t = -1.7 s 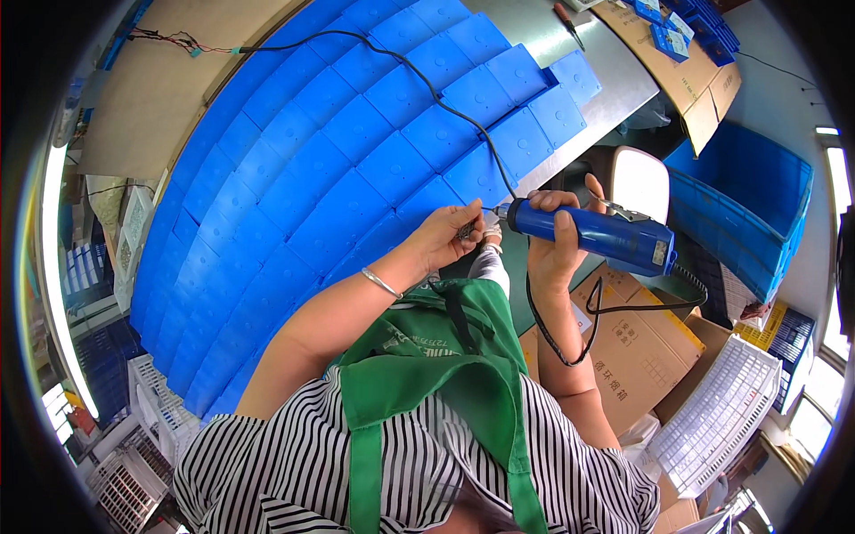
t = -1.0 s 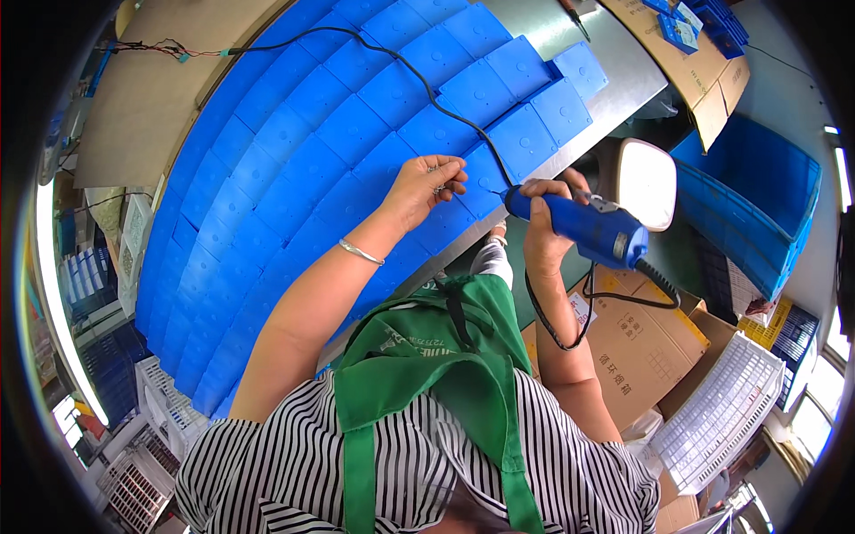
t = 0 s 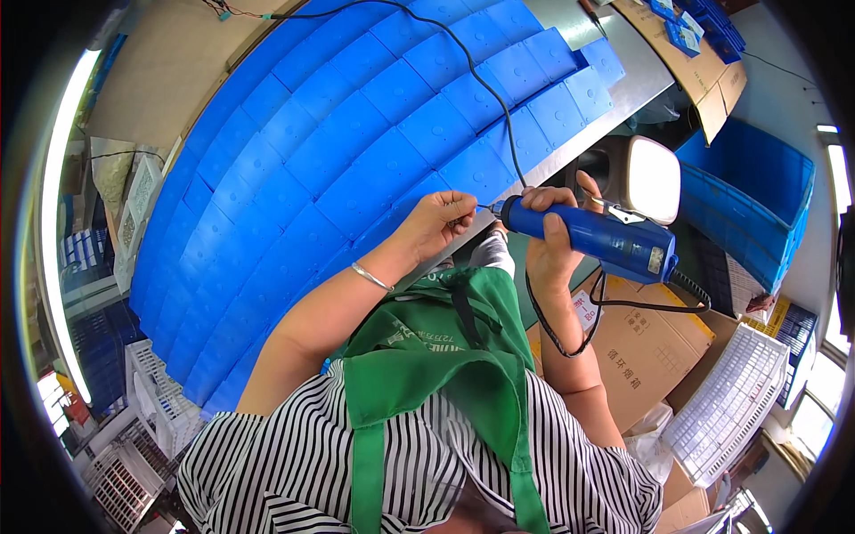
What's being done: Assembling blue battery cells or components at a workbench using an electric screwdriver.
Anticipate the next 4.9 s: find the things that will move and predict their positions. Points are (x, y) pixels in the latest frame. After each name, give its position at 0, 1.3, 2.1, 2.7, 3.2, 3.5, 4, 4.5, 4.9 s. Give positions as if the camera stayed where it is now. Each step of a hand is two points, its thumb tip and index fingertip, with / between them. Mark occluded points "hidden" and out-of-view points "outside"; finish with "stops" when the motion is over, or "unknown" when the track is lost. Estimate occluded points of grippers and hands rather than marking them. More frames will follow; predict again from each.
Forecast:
blue electric screwdriver: (589, 234) (567, 216) (565, 238) (537, 249) (525, 238) (532, 257) (538, 253) (523, 241) (523, 255)
handful of small screws: (456, 223) (435, 182) (439, 252) (414, 261) (404, 241) (420, 254) (427, 260) (390, 230) (406, 252)
left hand: (470, 195)/(470, 208) (446, 164)/(455, 162) (446, 227)/(449, 236) (421, 240)/(432, 246) (415, 219)/(424, 222) (437, 231)/(437, 242) (432, 233)/(444, 245) (401, 206)/(410, 203) (417, 226)/(424, 231)
right hand: (546, 219)/(580, 175) (522, 190)/(554, 163) (518, 236)/(543, 177) (488, 232)/(525, 189) (476, 224)/(476, 220) (488, 247)/(519, 191) (499, 238)/(535, 195) (473, 224)/(476, 219) (472, 238)/(482, 221)

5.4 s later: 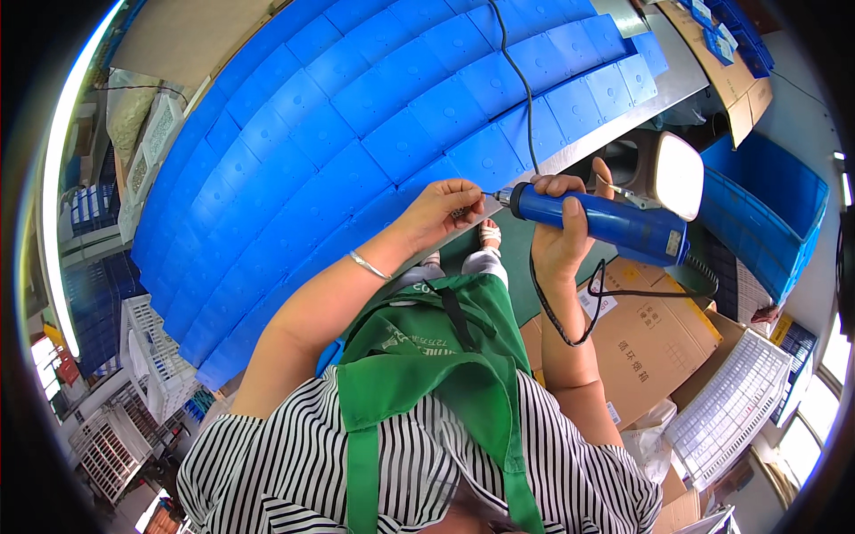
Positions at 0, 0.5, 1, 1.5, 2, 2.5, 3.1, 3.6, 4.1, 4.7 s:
blue electric screwdriver: (597, 220) (599, 210) (583, 202) (580, 217) (533, 257) (524, 259) (530, 236) (525, 258) (488, 286) (474, 266)
handful of small screws: (458, 214) (445, 210) (438, 167) (436, 183) (418, 235) (422, 242) (400, 197) (396, 216) (398, 263) (372, 246)
left hand: (473, 186)/(477, 195) (463, 196)/(472, 207) (447, 150)/(461, 144) (444, 164)/(453, 163) (430, 211)/(438, 217) (431, 215)/(435, 228) (417, 175)/(420, 175) (411, 197)/(415, 196) (406, 240)/(409, 251) (377, 228)/(387, 230)
right hand: (571, 202)/(601, 163) (571, 185)/(596, 154) (539, 175)/(580, 152) (530, 189)/(571, 160) (482, 238)/(524, 190) (478, 242)/(522, 195) (483, 212)/(526, 184) (471, 233)/(515, 196) (437, 274)/(476, 223) (421, 250)/(427, 241)

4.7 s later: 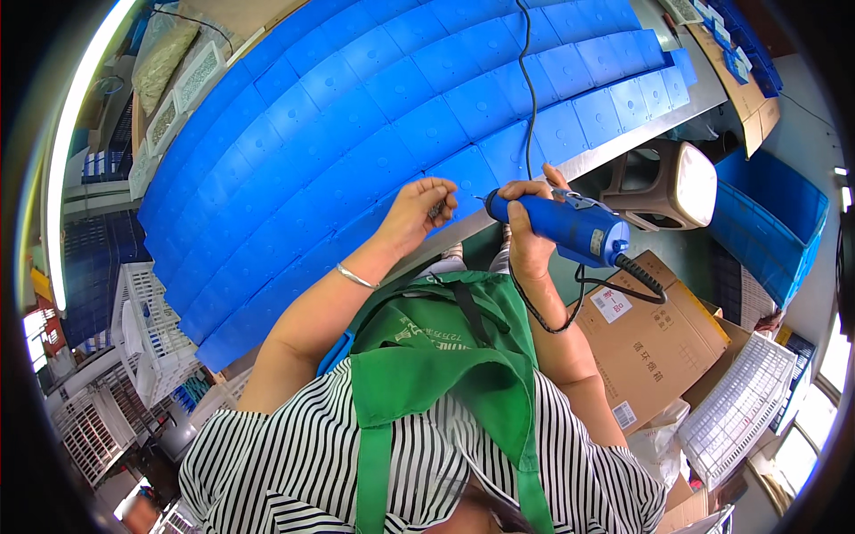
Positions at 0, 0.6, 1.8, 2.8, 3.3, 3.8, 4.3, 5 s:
blue electric screwdriver: (558, 223) (548, 205) (482, 302) (493, 257) (486, 274) (441, 301) (440, 289) (432, 291)
handful of small screws: (436, 208) (433, 191) (394, 269) (378, 220) (372, 242) (366, 280) (350, 261) (344, 259)
left hand: (444, 189)/(453, 193) (436, 172)/(446, 171) (402, 247)/(409, 255) (388, 195)/(393, 199) (388, 221)/(392, 223) (375, 256)/(377, 271) (358, 244)/(368, 245) (346, 238)/(355, 239)
right hand: (506, 205)/(513, 197) (498, 198)/(509, 172) (434, 291)/(481, 233) (449, 232)/(454, 225) (438, 249)/(480, 212) (393, 288)/(434, 239) (395, 268)/(399, 259) (384, 271)/(392, 251)

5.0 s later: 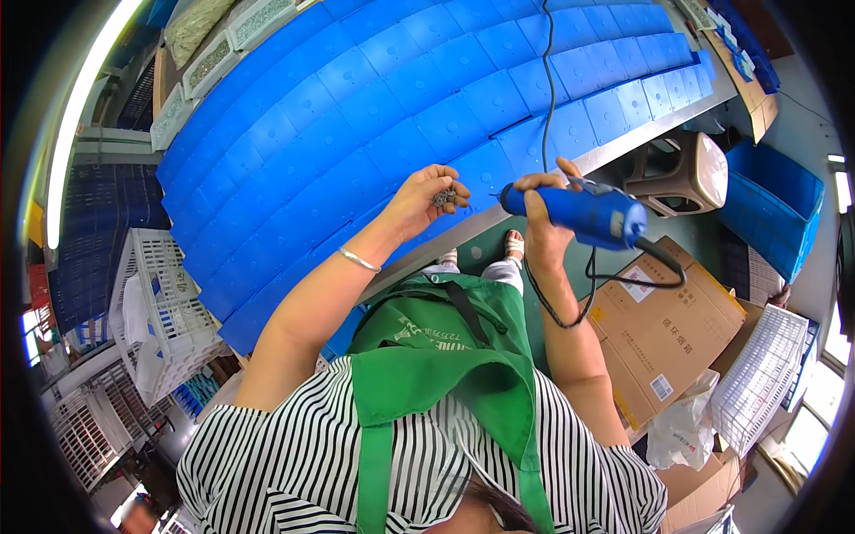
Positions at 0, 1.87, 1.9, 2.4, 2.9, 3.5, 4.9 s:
blue electric screwdriver: (574, 211) (506, 251) (503, 257) (532, 260) (482, 286) (464, 293) (415, 312)
handful of small screws: (445, 198) (402, 205) (402, 204) (413, 269) (381, 299) (368, 297) (343, 295)
left hand: (451, 175)/(460, 177) (410, 175)/(416, 178) (411, 175)/(417, 178) (417, 241)/(423, 248) (392, 273)/(395, 291) (375, 272)/(383, 291) (351, 277)/(355, 276)
right hand: (523, 193)/(533, 173) (455, 232)/(474, 195) (451, 239)/(468, 203) (476, 256)/(506, 201) (442, 287)/(465, 231) (429, 290)/(461, 238) (368, 302)/(405, 253)

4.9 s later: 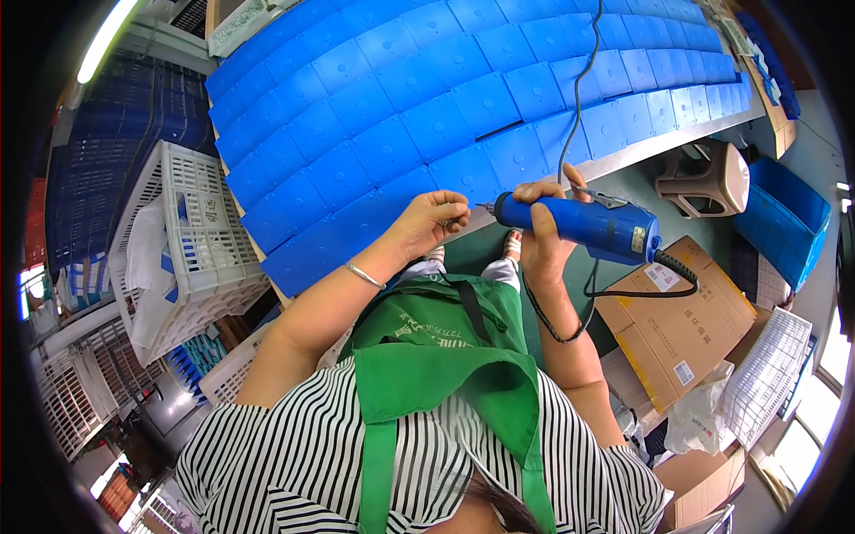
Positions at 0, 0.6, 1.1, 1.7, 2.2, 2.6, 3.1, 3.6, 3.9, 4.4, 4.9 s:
blue electric screwdriver: (577, 223) (567, 230) (553, 217) (540, 231) (523, 236) (509, 243) (502, 240) (467, 268) (507, 242) (473, 270) (433, 265)
handful of small screws: (446, 223) (443, 228) (428, 188) (428, 185) (410, 233) (411, 242) (393, 227) (386, 196) (383, 216) (389, 276) (362, 280)
left hand: (461, 203)/(464, 205) (458, 204)/(460, 220) (438, 168)/(447, 170) (441, 164)/(449, 166) (423, 212)/(431, 212) (420, 216)/(423, 230) (401, 200)/(407, 214) (391, 167)/(399, 177) (390, 192)/(399, 194) (390, 246)/(398, 264) (363, 258)/(377, 263)
right hand: (532, 207)/(566, 168) (529, 217)/(560, 176) (507, 198)/(510, 190) (493, 206)/(525, 180) (470, 220)/(513, 174) (458, 232)/(500, 184) (447, 225)/(478, 185) (422, 242)/(436, 217) (441, 230)/(463, 193) (417, 275)/(443, 213) (379, 258)/(410, 206)

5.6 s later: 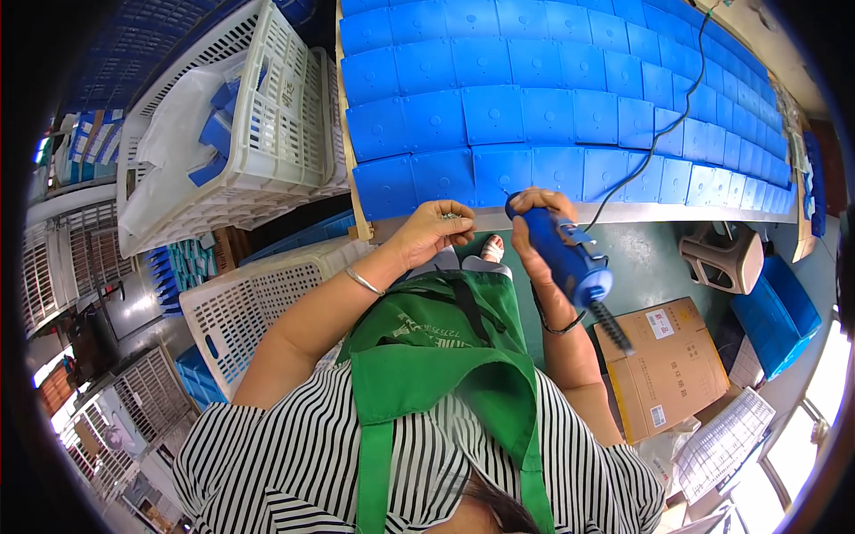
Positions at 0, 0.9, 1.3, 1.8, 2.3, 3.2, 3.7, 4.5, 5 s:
blue electric screwdriver: (558, 251) (532, 237) (525, 228) (516, 219) (514, 207) (463, 207) (454, 198) (423, 261) (447, 182)
handful of small screws: (450, 227) (435, 230) (428, 228) (425, 183) (421, 189) (394, 239) (392, 236) (381, 234) (375, 227)
left hand: (467, 218)/(470, 219) (440, 204)/(447, 217) (438, 209)/(449, 215) (431, 162)/(440, 162) (430, 167)/(438, 166) (395, 209)/(401, 223) (389, 210)/(404, 221) (378, 215)/(388, 215) (380, 202)/(387, 203)
right hand: (511, 221)/(551, 188) (474, 228)/(519, 174) (466, 210)/(512, 162) (459, 203)/(499, 158) (456, 200)/(489, 154) (403, 214)/(438, 150) (399, 205)/(430, 145) (383, 242)/(376, 225) (385, 189)/(422, 121)

